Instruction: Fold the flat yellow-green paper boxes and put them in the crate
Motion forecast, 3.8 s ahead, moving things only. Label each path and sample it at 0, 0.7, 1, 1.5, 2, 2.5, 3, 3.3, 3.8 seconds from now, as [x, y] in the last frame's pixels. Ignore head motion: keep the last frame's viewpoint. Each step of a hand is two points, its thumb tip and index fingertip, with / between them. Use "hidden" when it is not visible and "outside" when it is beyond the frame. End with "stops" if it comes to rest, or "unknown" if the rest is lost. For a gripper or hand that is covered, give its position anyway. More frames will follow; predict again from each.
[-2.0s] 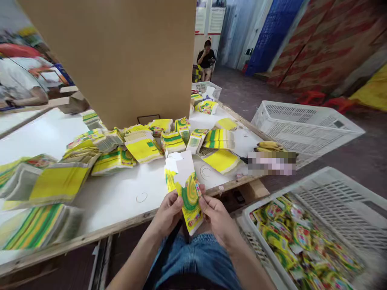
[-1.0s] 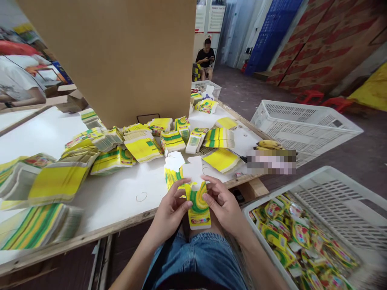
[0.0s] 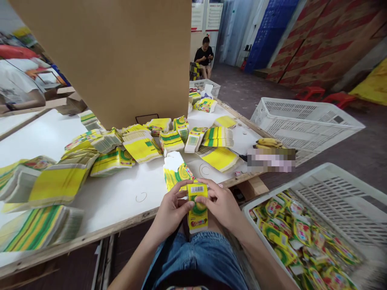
yellow-green paper box: [198, 207] [202, 208] [275, 197] hidden hidden hidden hidden hidden hidden
yellow-green paper box: hidden hidden [179, 172] [186, 179] [190, 175] [184, 187] [192, 196] [195, 209] [196, 206]
left hand: [197, 203]/[194, 184] [203, 205]/[200, 186] [195, 194]/[196, 180] [179, 189]/[178, 175] [180, 186]/[177, 173] [185, 187]/[187, 181] [188, 196]/[181, 174] [191, 209]/[187, 184] [196, 203]/[194, 183]
right hand: [198, 195]/[196, 182] [207, 191]/[201, 184] [256, 190]/[260, 181] [198, 177]/[199, 173] [203, 179]/[204, 176] [193, 192]/[192, 190] [199, 192]/[200, 173] [202, 188]/[201, 196] [201, 194]/[199, 184]

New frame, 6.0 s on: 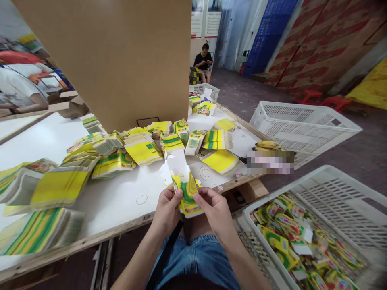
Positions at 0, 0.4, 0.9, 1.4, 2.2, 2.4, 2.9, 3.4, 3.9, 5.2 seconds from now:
yellow-green paper box: [186, 188] [195, 199] [197, 207] [200, 211] [205, 208] [265, 192] hidden hidden hidden hidden
yellow-green paper box: hidden hidden hidden hidden hidden [187, 179] [187, 182] [189, 175] [185, 192] [199, 215]
left hand: [187, 189]/[189, 186] [192, 197]/[183, 176] [193, 204]/[194, 189] [195, 205]/[193, 186] [203, 204]/[198, 185] [194, 196]/[192, 183] [184, 194]/[186, 180] [176, 188]/[171, 175] [179, 189]/[186, 183] [195, 212]/[191, 183]
right hand: [193, 195]/[193, 193] [200, 196]/[202, 177] [207, 195]/[202, 185] [215, 187]/[207, 187] [208, 193]/[205, 187] [251, 191]/[254, 184] [195, 180]/[194, 177] [202, 174]/[202, 175] [195, 194]/[194, 192] [205, 189]/[203, 197]

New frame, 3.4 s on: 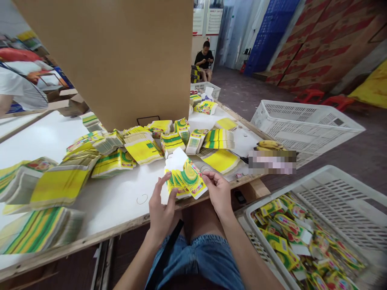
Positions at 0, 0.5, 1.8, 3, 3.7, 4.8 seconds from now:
yellow-green paper box: [190, 175] [186, 192] [201, 216] [312, 210] hidden hidden
yellow-green paper box: hidden hidden [180, 173] [180, 173] [191, 185] [199, 200]
left hand: [177, 188]/[172, 175] [180, 189]/[187, 183] [197, 213]/[192, 183] [191, 195]/[192, 185] [186, 186]/[175, 171] [194, 199]/[190, 178]
right hand: [203, 174]/[203, 175] [196, 194]/[195, 193] [207, 190]/[205, 197] [233, 187]/[234, 182] [202, 191]/[201, 187] [207, 196]/[205, 179]

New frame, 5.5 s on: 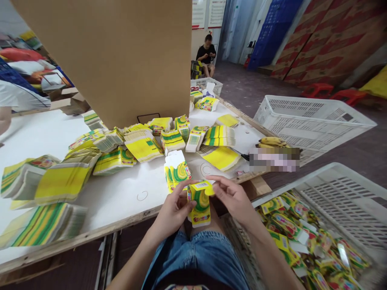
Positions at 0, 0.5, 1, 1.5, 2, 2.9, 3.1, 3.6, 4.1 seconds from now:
yellow-green paper box: [200, 204] [202, 208] [299, 204] hidden hidden hidden hidden hidden hidden
yellow-green paper box: [178, 171] [178, 171] [179, 173] [183, 186] [183, 187] [192, 208] [193, 207] [194, 207] [299, 197]
left hand: [198, 203]/[195, 182] [200, 204]/[196, 184] [188, 192]/[186, 177] [180, 185]/[185, 177] [185, 184]/[185, 182] [191, 204]/[183, 177] [192, 201]/[188, 184] [194, 201]/[189, 185] [183, 191]/[181, 176]
right hand: [210, 186]/[205, 181] [200, 193]/[200, 185] [212, 183]/[216, 177] [196, 186]/[196, 183] [191, 191]/[192, 195] [200, 189]/[199, 192] [209, 180]/[204, 176] [196, 194]/[195, 185] [227, 188]/[234, 181]

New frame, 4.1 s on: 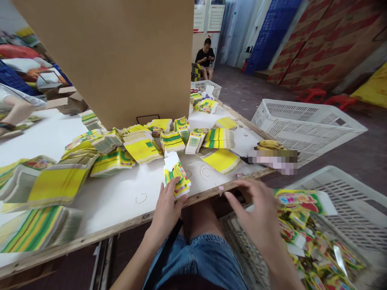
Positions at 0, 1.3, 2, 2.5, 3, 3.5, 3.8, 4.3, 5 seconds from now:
yellow-green paper box: [178, 176] [186, 188] [197, 212] [198, 207] [197, 208] [199, 209] [209, 212] [205, 210] [294, 208]
left hand: [184, 193]/[182, 178] [187, 187]/[186, 179] [195, 213]/[192, 190] [197, 206]/[195, 187] [197, 206]/[195, 185] [200, 206]/[194, 188] [202, 204]/[199, 183] [200, 199]/[199, 190] [186, 192]/[188, 181]
right hand: [230, 191]/[235, 183] [194, 194]/[195, 199] [202, 196]/[200, 200] [200, 198]/[199, 186] [202, 193]/[199, 184] [200, 192]/[200, 188] [207, 195]/[209, 189] [208, 193]/[205, 182] [241, 184]/[240, 181]

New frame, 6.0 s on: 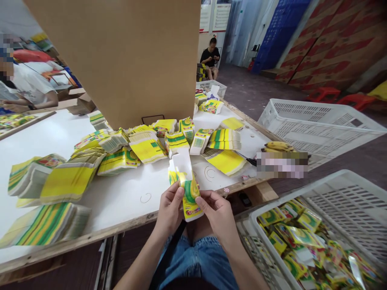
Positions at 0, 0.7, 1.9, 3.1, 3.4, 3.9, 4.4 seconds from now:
yellow-green paper box: [189, 191] [195, 200] [202, 214] hidden hidden hidden hidden
yellow-green paper box: hidden hidden [182, 175] [188, 192] [187, 193] [195, 204] [197, 212]
left hand: [184, 188]/[189, 182] [193, 201]/[187, 183] [201, 210]/[198, 190] [184, 191]/[191, 183] [189, 190]/[188, 185] [194, 200]/[189, 185] [197, 204]/[189, 187]
right hand: [196, 197]/[195, 194] [203, 195]/[200, 180] [205, 192]/[205, 191] [198, 192]/[197, 188] [195, 195]/[195, 196] [201, 195]/[200, 182] [212, 186]/[210, 182]

